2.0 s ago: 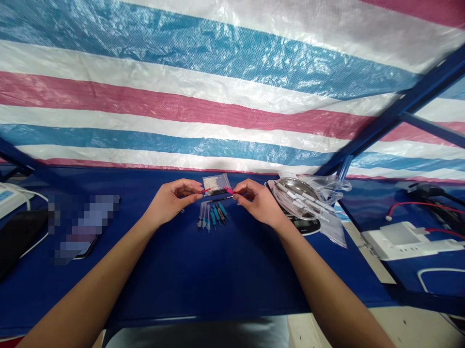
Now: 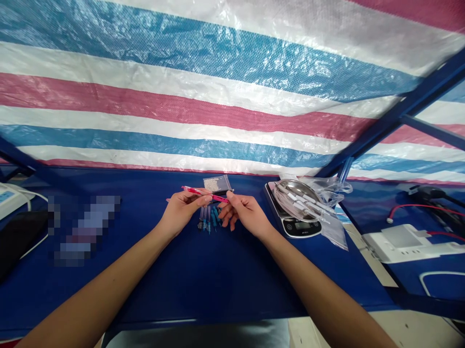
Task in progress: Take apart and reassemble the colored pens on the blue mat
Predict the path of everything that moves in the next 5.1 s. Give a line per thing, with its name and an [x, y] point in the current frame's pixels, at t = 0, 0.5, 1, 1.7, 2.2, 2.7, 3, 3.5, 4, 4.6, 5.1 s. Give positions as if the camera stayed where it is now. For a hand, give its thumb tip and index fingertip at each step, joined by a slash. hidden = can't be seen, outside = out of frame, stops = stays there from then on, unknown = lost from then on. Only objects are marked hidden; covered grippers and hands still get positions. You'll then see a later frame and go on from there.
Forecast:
red pen: [206, 194] [210, 193] [218, 201] [170, 181] [166, 193] stops
pen with red-ended clear barrel: hidden hidden hidden [175, 205] [174, 206] [182, 204] [197, 201] [203, 200] [191, 186] [195, 187] [204, 194]
teal pen grip section: [221, 215] [221, 215] [221, 215] [221, 215] [221, 215] [221, 215] [221, 215] [221, 215] [221, 215] [230, 203] [231, 189]
dark ink refill: hidden hidden hidden hidden [216, 199] [216, 199] [216, 199] [213, 199] [195, 169] [199, 178] [215, 192]
left hand: [210, 197]/[210, 195] [212, 202]/[213, 193] [210, 204]/[213, 200] [172, 187]/[170, 180] [189, 215]/[188, 207] [186, 208]/[187, 203] [198, 203]/[200, 201] [199, 201]/[205, 200] [194, 183]/[195, 176] [198, 187]/[198, 181] [205, 197]/[206, 193]
right hand: [225, 197]/[221, 202] [230, 191]/[227, 201] [227, 201]/[223, 198] [226, 201]/[224, 196] [231, 200]/[225, 201] [230, 201]/[224, 201] [230, 200]/[223, 201] [227, 200]/[222, 200] [227, 208]/[223, 203] [230, 205]/[228, 201] [236, 190]/[238, 188]

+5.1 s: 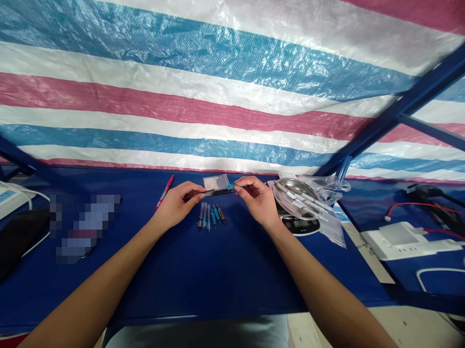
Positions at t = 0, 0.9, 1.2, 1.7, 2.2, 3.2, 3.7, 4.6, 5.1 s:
pen with red-ended clear barrel: [203, 192] [207, 193] [208, 195] [210, 195] [212, 196] [177, 183] stops
gray pen: [201, 217] [201, 217] [201, 217] [201, 217] [201, 217] [201, 217] [198, 200] [196, 183] [203, 191]
teal pen grip section: [230, 187] [217, 194] [218, 195] [221, 197] [221, 197] hidden hidden hidden hidden
gray pen grip section: [222, 214] [222, 214] [222, 214] [222, 214] [222, 214] [222, 214] [222, 214] [230, 211] [234, 189]
dark ink refill: hidden hidden hidden hidden hidden hidden [217, 196] [197, 170] [214, 191]
left hand: [205, 195]/[206, 192] [206, 194]/[202, 183] [210, 196]/[206, 185] [211, 199]/[204, 180] [212, 202]/[210, 183] [186, 191]/[183, 184] [201, 204]/[204, 195] [195, 182]/[194, 174] [204, 193]/[205, 186]
right hand: [236, 188]/[238, 186] [223, 200]/[225, 196] [224, 200]/[225, 196] [222, 202]/[223, 195] [224, 199]/[224, 198] [227, 200]/[222, 195] [229, 197]/[225, 199] [228, 206]/[230, 205] [233, 191]/[236, 189]

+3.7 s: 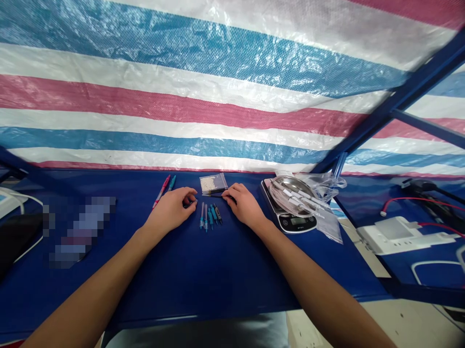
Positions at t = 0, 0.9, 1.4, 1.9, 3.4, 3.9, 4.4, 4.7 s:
gray pen: [193, 200] [189, 184] [197, 191] [206, 195] [204, 195] [208, 204] [167, 178] [167, 182]
gray pen grip section: [218, 214] [223, 211] [227, 189] [220, 191] [216, 196] hidden hidden hidden
dark ink refill: [214, 196] [192, 170] [210, 191] hidden hidden hidden hidden hidden
left hand: [197, 204]/[200, 195] [190, 182]/[189, 174] [200, 193]/[201, 186] [204, 200]/[206, 191] [207, 201]/[203, 193] [210, 209]/[213, 204] [171, 185]/[170, 176] [172, 187]/[167, 179]
right hand: [226, 196]/[221, 199] [225, 206]/[226, 205] [229, 191]/[232, 188] [227, 194]/[228, 191] [222, 193]/[221, 203] [219, 199]/[220, 202] stops

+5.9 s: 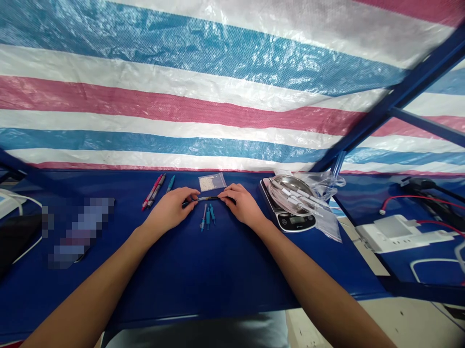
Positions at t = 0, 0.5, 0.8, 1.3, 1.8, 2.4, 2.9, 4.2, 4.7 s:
blue pen: [199, 199] [199, 194] [199, 187] [191, 185] [200, 191] [205, 194] [196, 190] [207, 200] [209, 202]
blue pen grip section: [212, 214] [212, 214] [212, 214] [214, 204] [231, 183] [216, 193] [211, 193] [217, 194] hidden
dark ink refill: [211, 197] [212, 193] [210, 181] [199, 177] [212, 186] hidden hidden hidden hidden
left hand: [197, 202]/[201, 196] [198, 196]/[201, 190] [197, 191]/[197, 184] [193, 187]/[195, 180] [198, 195]/[204, 188] [201, 197]/[200, 186] [200, 190]/[199, 184] [201, 199]/[210, 197] [209, 207]/[210, 202]
right hand: [223, 198]/[217, 198] [222, 196]/[218, 190] [223, 191]/[226, 180] [216, 215]/[213, 199] [239, 184]/[228, 180] [226, 191]/[224, 190] [216, 197]/[217, 196] [220, 198]/[217, 193] [217, 199]/[218, 200]

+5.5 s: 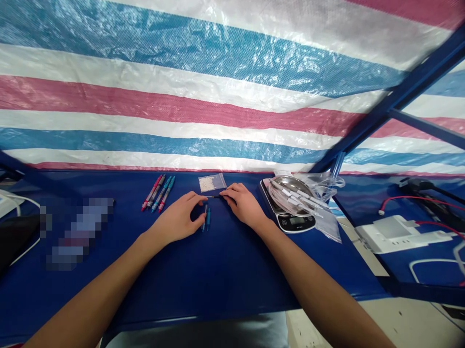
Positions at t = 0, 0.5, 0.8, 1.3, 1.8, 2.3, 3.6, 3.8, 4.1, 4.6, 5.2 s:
red pen: [151, 192] [151, 192] [151, 192] [151, 192] [151, 192] [151, 192] [151, 192] [151, 192] [151, 192] [158, 181] [162, 175]
blue pen: [204, 217] [198, 199] [202, 204] [196, 187] [209, 196] [200, 195] [208, 198] [209, 203] [195, 193] [164, 193] [164, 193]
blue pen grip section: [208, 218] [208, 218] [208, 218] [214, 198] [233, 181] [214, 198] [216, 197] hidden hidden hidden hidden
dark ink refill: [214, 197] [210, 200] [208, 202] [202, 176] [219, 190] hidden hidden hidden hidden hidden hidden
left hand: [205, 213]/[208, 201] [198, 202]/[202, 196] [202, 203]/[207, 199] [197, 190]/[199, 183] [204, 202]/[213, 196] [202, 195]/[199, 185] [204, 200]/[209, 198] [208, 209]/[209, 204] [194, 197]/[193, 196] [160, 183]/[155, 184] [164, 183]/[165, 178]
right hand: [226, 197]/[218, 196] [222, 201]/[215, 201] [218, 205]/[207, 205] [216, 203]/[212, 194] [231, 186]/[234, 180] [213, 202]/[218, 202] [219, 200]/[217, 195] [217, 199]/[222, 207] [222, 191]/[222, 203] [220, 193]/[221, 202] [219, 195]/[220, 196]

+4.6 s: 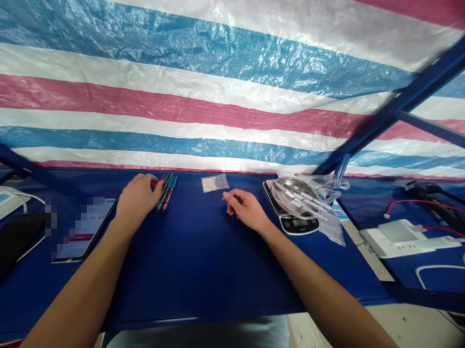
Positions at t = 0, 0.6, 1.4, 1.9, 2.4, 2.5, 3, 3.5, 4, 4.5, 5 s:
red pen: [161, 181] [166, 175] [211, 196] [203, 191] [188, 187] [191, 192] [209, 209] stops
red pen grip section: hidden hidden [227, 195] [226, 192] [240, 184] [241, 184] [215, 211] [215, 216] stops
pen with red-ended clear barrel: [169, 193] [169, 193] [169, 193] [169, 193] [169, 193] [169, 193] [169, 193] [169, 193] [192, 193] [193, 182] [193, 182]
blue pen: [168, 192] [168, 192] [168, 192] [168, 192] [168, 192] [168, 192] [168, 192] [171, 181] [177, 186] [208, 198] [216, 194]
left hand: [163, 183]/[158, 184] [167, 182]/[169, 178] [203, 200]/[204, 197] [198, 195]/[196, 192] [195, 190]/[193, 189] [198, 194]/[194, 195] [213, 223]/[201, 224] [173, 188]/[172, 187] [180, 188]/[174, 185] [206, 208]/[208, 200] [198, 198]/[198, 202]
right hand: [224, 194]/[225, 203] [222, 195]/[223, 197] [224, 199]/[224, 189] [230, 192]/[231, 193] [242, 180]/[244, 185] [241, 183]/[244, 186] [215, 216]/[221, 215] [218, 211]/[217, 212] [218, 206]/[218, 203] [222, 196]/[224, 193] [240, 182]/[243, 186]

